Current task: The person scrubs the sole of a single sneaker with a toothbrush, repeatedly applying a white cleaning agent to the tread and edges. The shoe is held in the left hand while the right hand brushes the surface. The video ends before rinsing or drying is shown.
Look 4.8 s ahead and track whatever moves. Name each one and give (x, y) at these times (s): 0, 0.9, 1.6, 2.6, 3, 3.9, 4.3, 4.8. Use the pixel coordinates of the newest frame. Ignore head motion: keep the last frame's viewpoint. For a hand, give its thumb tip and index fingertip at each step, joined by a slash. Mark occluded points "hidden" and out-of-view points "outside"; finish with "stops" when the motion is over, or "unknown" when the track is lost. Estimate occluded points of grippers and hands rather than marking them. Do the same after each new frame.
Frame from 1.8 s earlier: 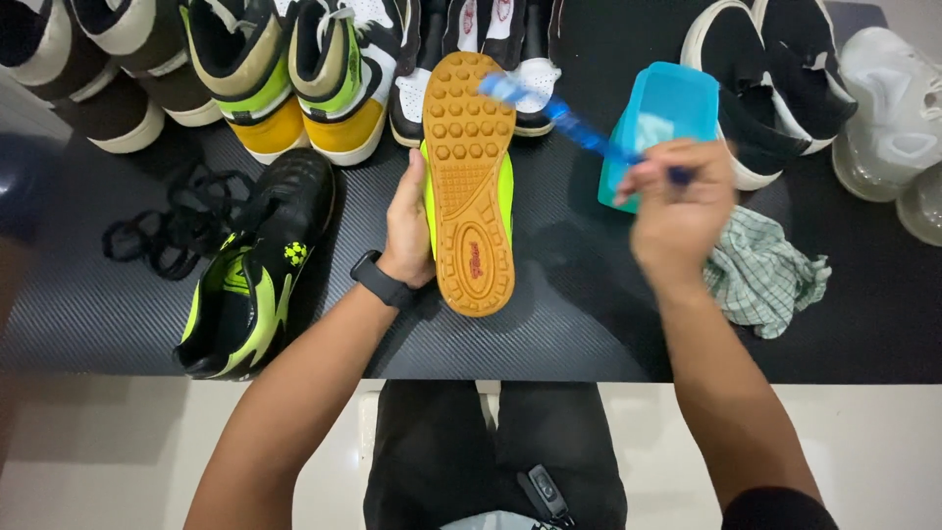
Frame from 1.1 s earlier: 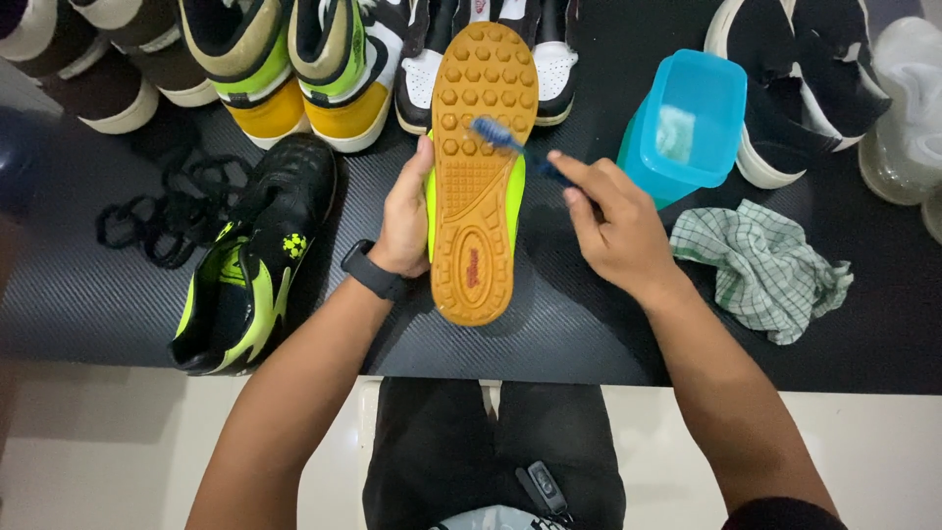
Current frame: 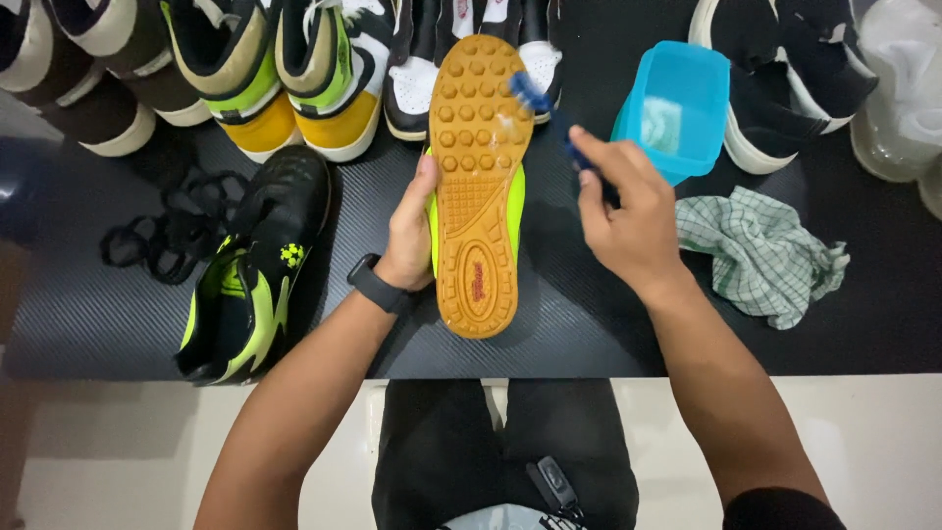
neon yellow sneaker with gum sole: (478, 187) (471, 191) (454, 184) (472, 192) (477, 195) (459, 187) stops
blue toothbrush: (567, 143) (548, 164) (528, 187) (521, 198) (518, 198) (510, 216) (504, 221) (507, 227)
left hand: (433, 162)/(471, 131) (422, 159)/(466, 146) (399, 144)/(452, 131) (420, 145)/(471, 140) (429, 145)/(478, 147) (405, 136)/(458, 128) (406, 137)/(454, 132) (396, 132)/(444, 127)
right hand: (590, 169)/(573, 131) (580, 188)/(552, 160) (563, 207)/(528, 188) (552, 212)/(521, 196) (552, 209)/(519, 191) (547, 225)/(514, 212) (538, 230)/(507, 219) (542, 233)/(510, 225)

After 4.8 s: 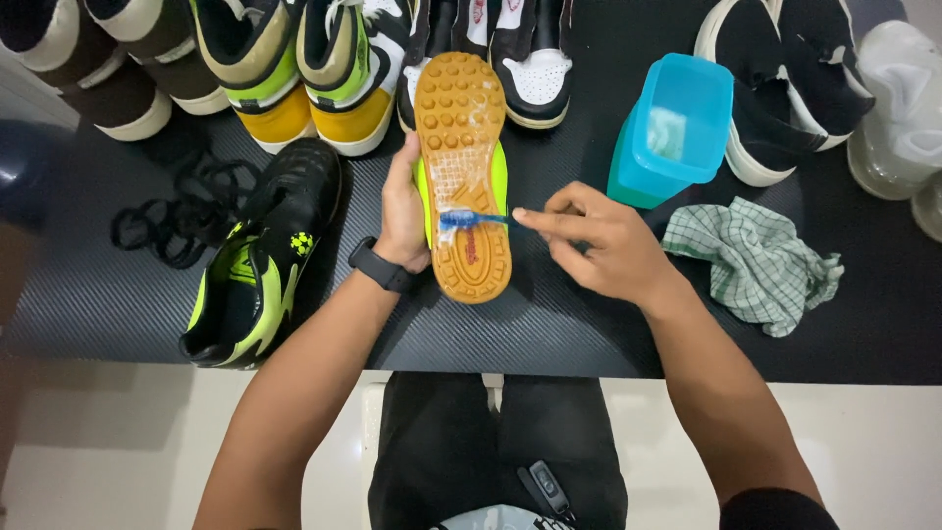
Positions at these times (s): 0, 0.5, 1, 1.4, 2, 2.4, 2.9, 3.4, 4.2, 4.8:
blue toothbrush: (517, 221) (524, 233) (530, 255) (529, 229) (532, 220) (540, 241) (532, 209) (534, 229) (536, 216) (545, 193)
right hand: (551, 228)/(520, 219) (556, 236)/(529, 231) (556, 254)/(533, 249) (556, 238)/(534, 228) (554, 225)/(532, 215) (556, 242)/(537, 233) (551, 215)/(534, 205) (554, 231)/(538, 226) (559, 221)/(534, 215) (574, 204)/(550, 191)

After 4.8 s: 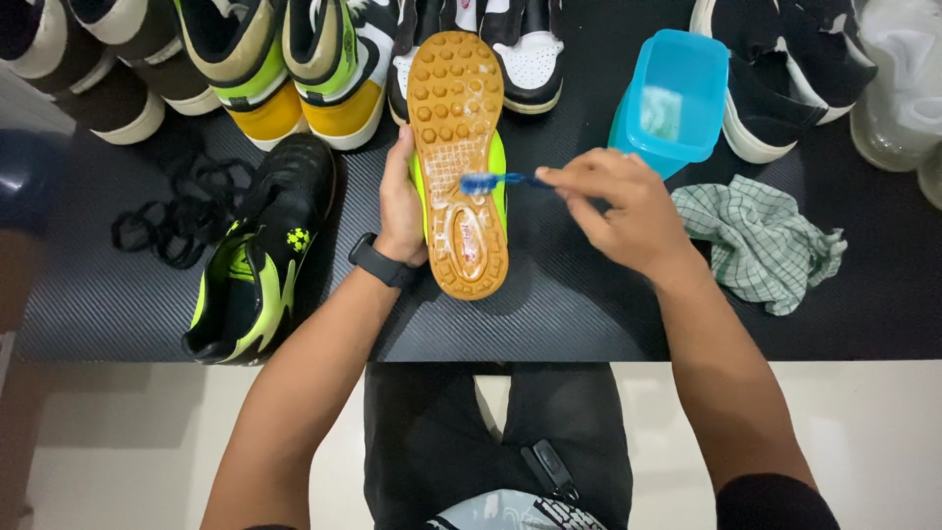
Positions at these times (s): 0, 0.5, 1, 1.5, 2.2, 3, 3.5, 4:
neon yellow sneaker with gum sole: (459, 166) (461, 169) (460, 168) (454, 165) (447, 158) (459, 164) (465, 164) (478, 172)
blue toothbrush: (536, 181) (520, 207) (519, 237) (530, 237) (538, 211) (540, 175) (548, 157) (529, 183)
left hand: (408, 124)/(456, 117) (402, 120)/(454, 113) (406, 127)/(457, 120) (402, 122)/(451, 115) (393, 121)/(445, 103) (400, 122)/(451, 102) (407, 128)/(462, 115) (416, 129)/(475, 118)
right hand: (566, 191)/(540, 179) (546, 213)/(523, 207) (543, 234)/(522, 232) (555, 236)/(534, 238) (562, 213)/(533, 205) (570, 190)/(541, 170) (583, 172)/(551, 153) (563, 189)/(533, 179)

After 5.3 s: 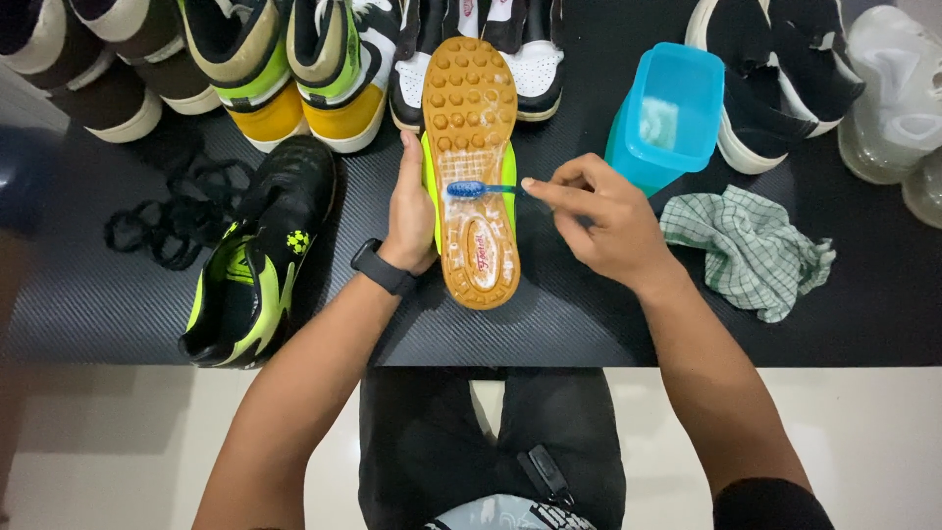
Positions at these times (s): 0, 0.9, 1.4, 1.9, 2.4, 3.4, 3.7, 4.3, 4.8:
blue toothbrush: (524, 190) (515, 226) (520, 244) (527, 247) (524, 262) (553, 205) (560, 174) (538, 183) (534, 211)
left hand: (413, 136)/(452, 115) (401, 128)/(456, 123) (403, 124)/(459, 121) (396, 125)/(452, 121) (399, 125)/(452, 117) (401, 128)/(460, 113) stops
right hand: (558, 198)/(528, 187) (545, 232)/(517, 225) (556, 244)/(529, 243) (559, 248)/(535, 245) (547, 259)/(525, 260) (579, 209)/(554, 196) (589, 184)/(563, 167) (568, 192)/(542, 176) (565, 212)/(537, 202)

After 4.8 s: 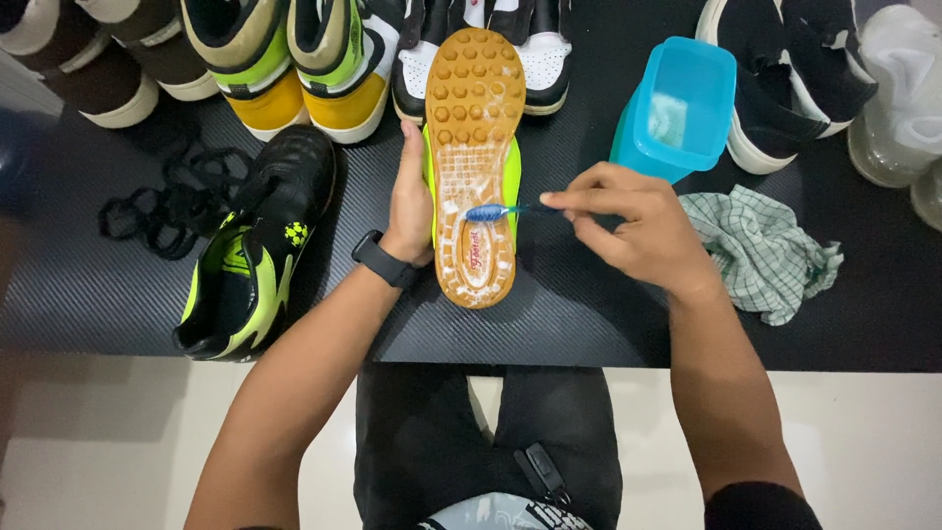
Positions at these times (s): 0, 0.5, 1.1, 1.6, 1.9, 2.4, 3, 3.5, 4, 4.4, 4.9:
blue toothbrush: (542, 208) (529, 214) (526, 241) (538, 250) (544, 208) (537, 211) (548, 216) (529, 168) (525, 186) (518, 239) (529, 261)
left hand: (411, 124)/(465, 104) (405, 123)/(457, 106) (403, 119)/(473, 110) (408, 122)/(471, 108) (408, 124)/(466, 107) (408, 119)/(470, 107) (402, 121)/(466, 109) (411, 133)/(482, 123) (397, 127)/(469, 116) stops
right hand: (573, 209)/(545, 198) (561, 217)/(534, 210) (558, 237)/(531, 237) (564, 244)/(540, 242) (573, 216)/(547, 206) (567, 214)/(540, 206) (580, 214)/(555, 209) (561, 180)/(533, 162) (558, 193)/(527, 183) (547, 231)/(514, 232) (558, 249)/(532, 256)

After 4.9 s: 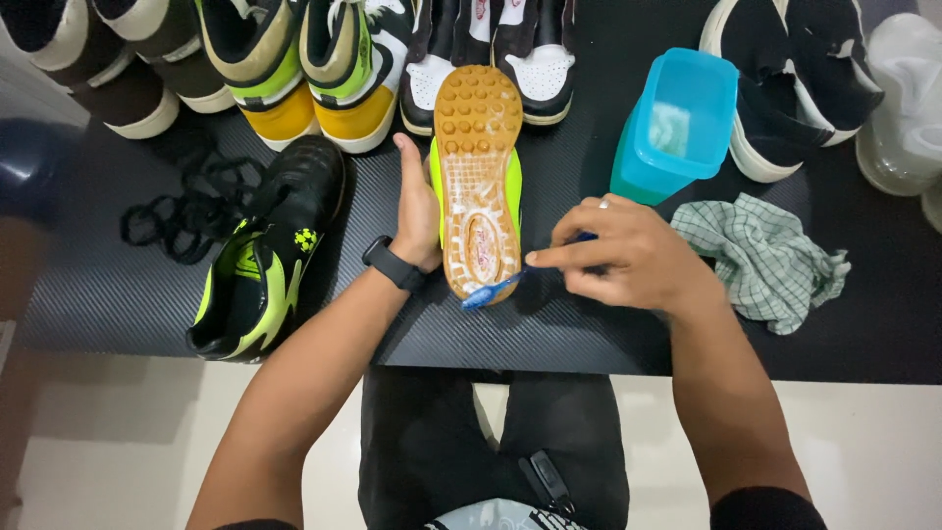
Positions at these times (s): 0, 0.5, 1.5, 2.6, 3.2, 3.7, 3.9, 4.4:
blue toothbrush: (530, 268) (538, 272) (565, 204) (551, 180) (520, 226) (519, 254) (523, 246) (545, 249)
right hand: (559, 257)/(533, 264) (561, 258)/(539, 268) (591, 210)/(565, 199) (580, 194)/(555, 175) (554, 222)/(519, 217) (549, 249)/(520, 251) (552, 247)/(525, 243) (576, 246)/(553, 244)

